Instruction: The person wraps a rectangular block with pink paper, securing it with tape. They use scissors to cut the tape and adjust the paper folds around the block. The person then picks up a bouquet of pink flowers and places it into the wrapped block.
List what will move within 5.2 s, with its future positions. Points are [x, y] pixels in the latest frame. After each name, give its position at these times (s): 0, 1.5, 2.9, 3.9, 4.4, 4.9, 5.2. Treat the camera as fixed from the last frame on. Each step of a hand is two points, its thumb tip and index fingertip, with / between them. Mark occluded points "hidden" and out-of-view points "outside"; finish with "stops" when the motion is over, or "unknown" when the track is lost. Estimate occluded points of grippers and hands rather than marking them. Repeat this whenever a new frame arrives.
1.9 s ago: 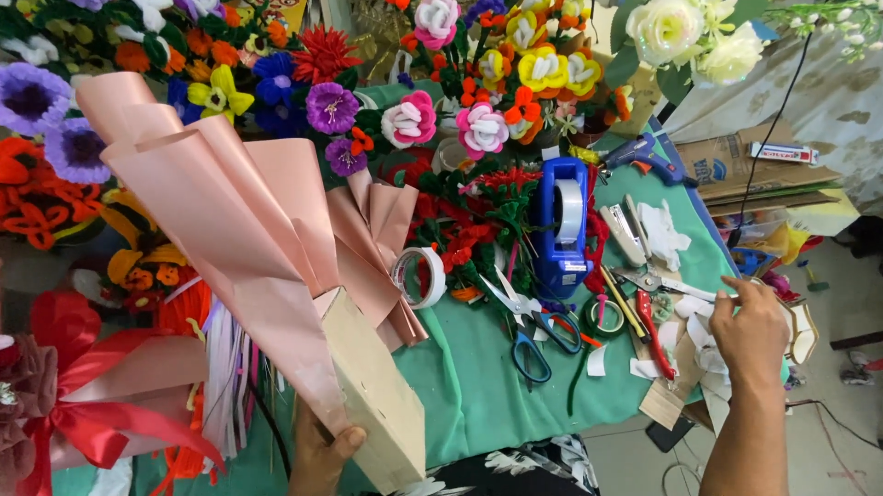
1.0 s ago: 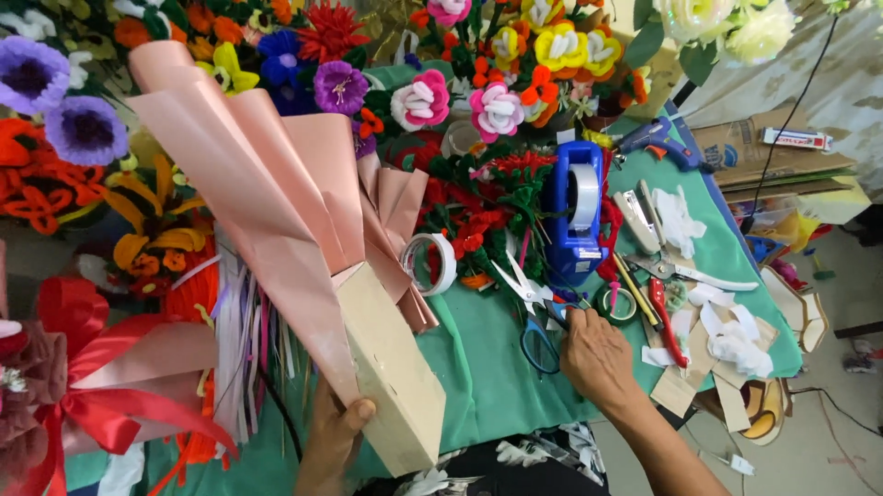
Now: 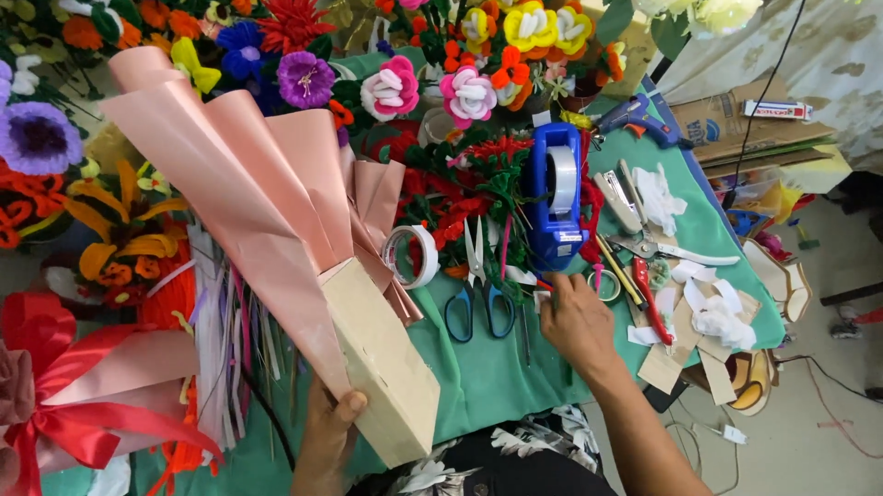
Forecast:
cardboard block with pink paper fan: [349, 298] [325, 307] stops
orange pipe cleaner: [545, 285] [518, 274] [551, 297] stops
left hand: [360, 389]/[351, 332] [337, 396]/[328, 335] [334, 397]/[329, 342] [334, 397]/[325, 343] stops
right hand: [544, 296]/[549, 279] [537, 287]/[536, 282] [591, 338]/[613, 317] [594, 300]/[605, 296] [587, 301]/[591, 299] [586, 298]/[587, 290] [617, 278]/[612, 278]

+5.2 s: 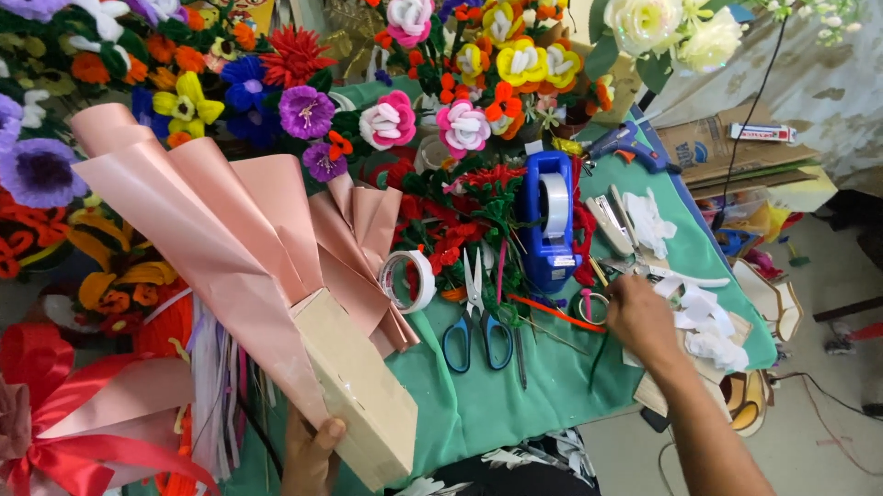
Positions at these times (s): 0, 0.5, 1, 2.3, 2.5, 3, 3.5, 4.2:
cardboard block with pink paper fan: [323, 328] [315, 333] [316, 336] [368, 340] [387, 337] [424, 325] [357, 351] [496, 282]
left hand: [339, 416]/[320, 362] [335, 428]/[319, 371] [335, 434]/[328, 382] [379, 439]/[382, 373] [390, 442]/[394, 372] [431, 446]/[415, 363] [388, 427]/[385, 360] [299, 365]/[280, 345]
right hand: [614, 298]/[609, 298] [609, 191]/[598, 175] [587, 291]/[596, 287] [409, 386]/[395, 311] [437, 391]/[417, 310] [471, 384]/[448, 302] [435, 414]/[447, 316] [540, 335]/[510, 308]

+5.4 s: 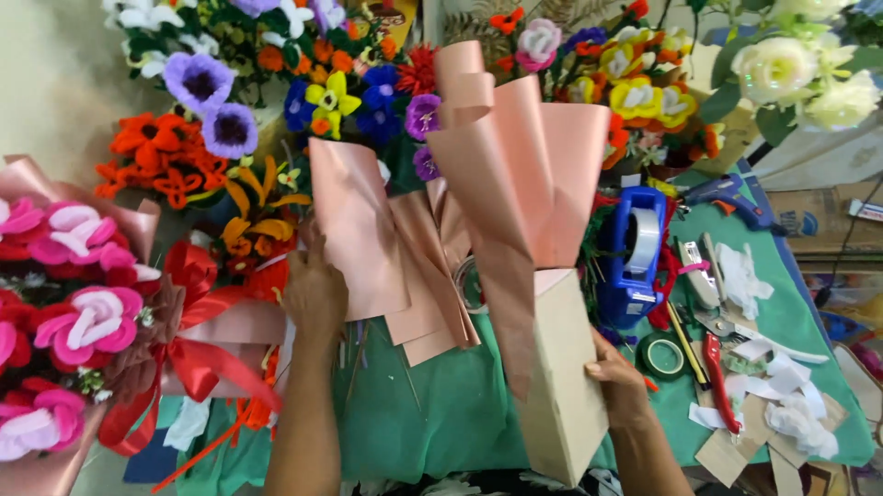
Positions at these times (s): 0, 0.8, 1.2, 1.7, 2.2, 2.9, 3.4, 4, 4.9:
cardboard block with pink paper fan: [555, 306] [597, 305] [596, 303] [590, 303] [555, 305] [511, 310] [504, 309] [498, 297] [497, 297]
pleated pink paper piece: [435, 269] [426, 257] [426, 257] [404, 254] [378, 285] [333, 305] [325, 295] [320, 278] [335, 273]
flat pink paper sheet: [356, 230] [352, 330] stops
left hand: [324, 270]/[320, 237] [475, 289]/[457, 263] [420, 294]/[425, 278] [407, 318]/[377, 280] [406, 324]/[399, 305] [386, 337]/[379, 303] [375, 346]/[387, 313] [386, 337]/[321, 298] [405, 354]/[392, 314]
right hand: [591, 371]/[559, 322] [630, 364]/[604, 334] [628, 363]/[600, 332] [626, 366]/[600, 341] [595, 368]/[564, 335] [547, 363]/[518, 339] [539, 360]/[510, 333] [536, 352]/[511, 321] [530, 351]/[506, 318]

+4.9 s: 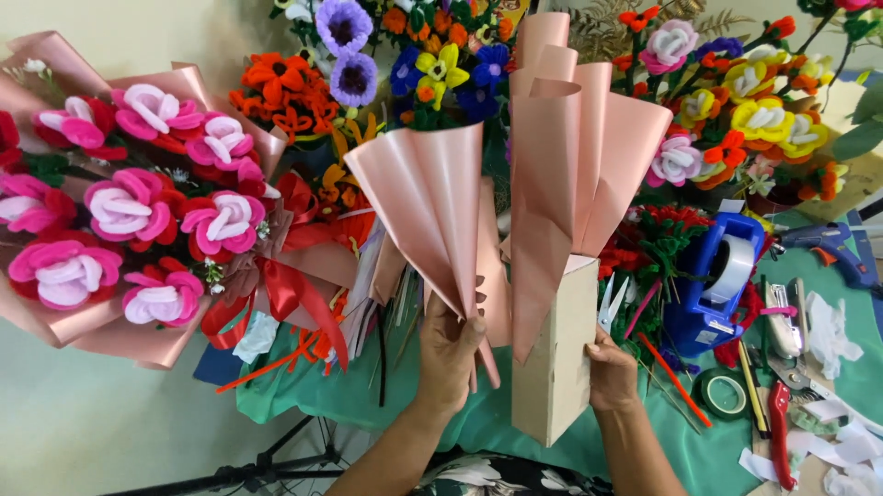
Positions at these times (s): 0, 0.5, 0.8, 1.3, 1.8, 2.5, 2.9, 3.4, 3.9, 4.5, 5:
cardboard block with pink paper fan: [563, 292] [561, 289] [560, 288] [554, 289] [555, 287] [557, 284] [548, 286] [547, 287] [541, 291] stops
pleated pink paper piece: [435, 227] [430, 232] [429, 233] [421, 233] [423, 238] [440, 234] [434, 234] [438, 233] [428, 231] [407, 241] [376, 251]
left hand: [480, 320]/[469, 282] [482, 324]/[470, 285] [485, 321]/[471, 283] [475, 317]/[466, 279] [482, 322]/[460, 279] [481, 321]/[459, 275] [477, 321]/[458, 279] [484, 321]/[457, 273] [479, 316]/[459, 273] [477, 318]/[456, 278] [428, 310]/[439, 275]
right hand: [588, 352]/[567, 316] [585, 348]/[567, 308] [584, 349]/[568, 303] [582, 352]/[568, 303] [582, 350]/[569, 304] [589, 350]/[579, 305] [585, 352]/[579, 301] [583, 352]/[582, 301] [580, 358]/[584, 304] [575, 360]/[583, 305] [567, 355]/[578, 303]

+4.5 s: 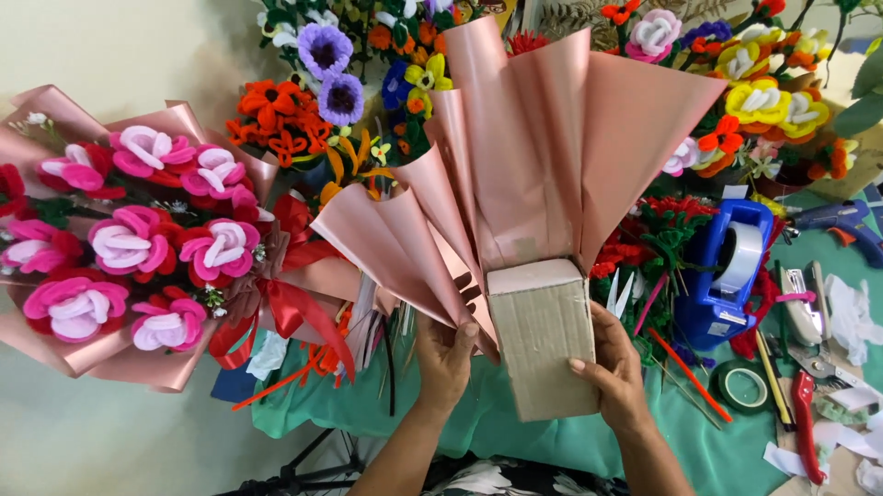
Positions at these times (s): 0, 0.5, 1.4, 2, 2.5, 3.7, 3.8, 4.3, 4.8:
cardboard block with pink paper fan: [538, 292] [538, 289] [552, 270] [559, 270] [567, 267] stops
pleated pink paper piece: [397, 255] [366, 267] [414, 220] [424, 191] [445, 193] [481, 180] [479, 179] [474, 181] [482, 183]
left hand: [471, 327]/[450, 288] [420, 322]/[432, 285] [445, 264]/[461, 240] [445, 258]/[447, 224] [463, 258]/[482, 232] [486, 271]/[487, 225] stops
right hand: [576, 363]/[583, 306] [569, 358]/[579, 303] [563, 343]/[599, 296] [572, 342]/[606, 298] [575, 340]/[610, 297] stops

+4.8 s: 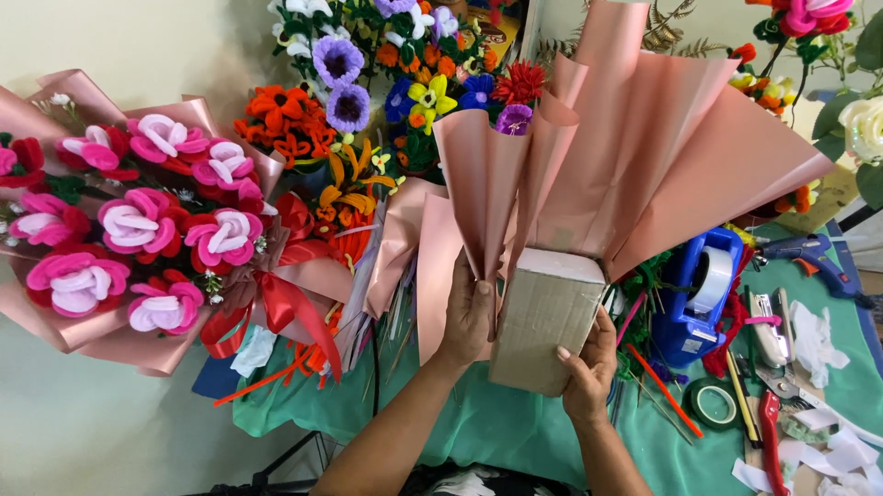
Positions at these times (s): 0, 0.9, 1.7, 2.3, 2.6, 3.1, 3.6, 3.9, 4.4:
pleated pink paper piece: [481, 196] [479, 200] [468, 225] [429, 223] [439, 222] [439, 214] [448, 212] [453, 210] [455, 210]
left hand: [482, 283]/[479, 237] [481, 284]/[484, 242] [470, 299]/[465, 251] [457, 286]/[458, 245] [469, 289]/[468, 249] [475, 278]/[461, 243] [485, 281]/[468, 242] [489, 281]/[469, 235] [491, 286]/[473, 239]

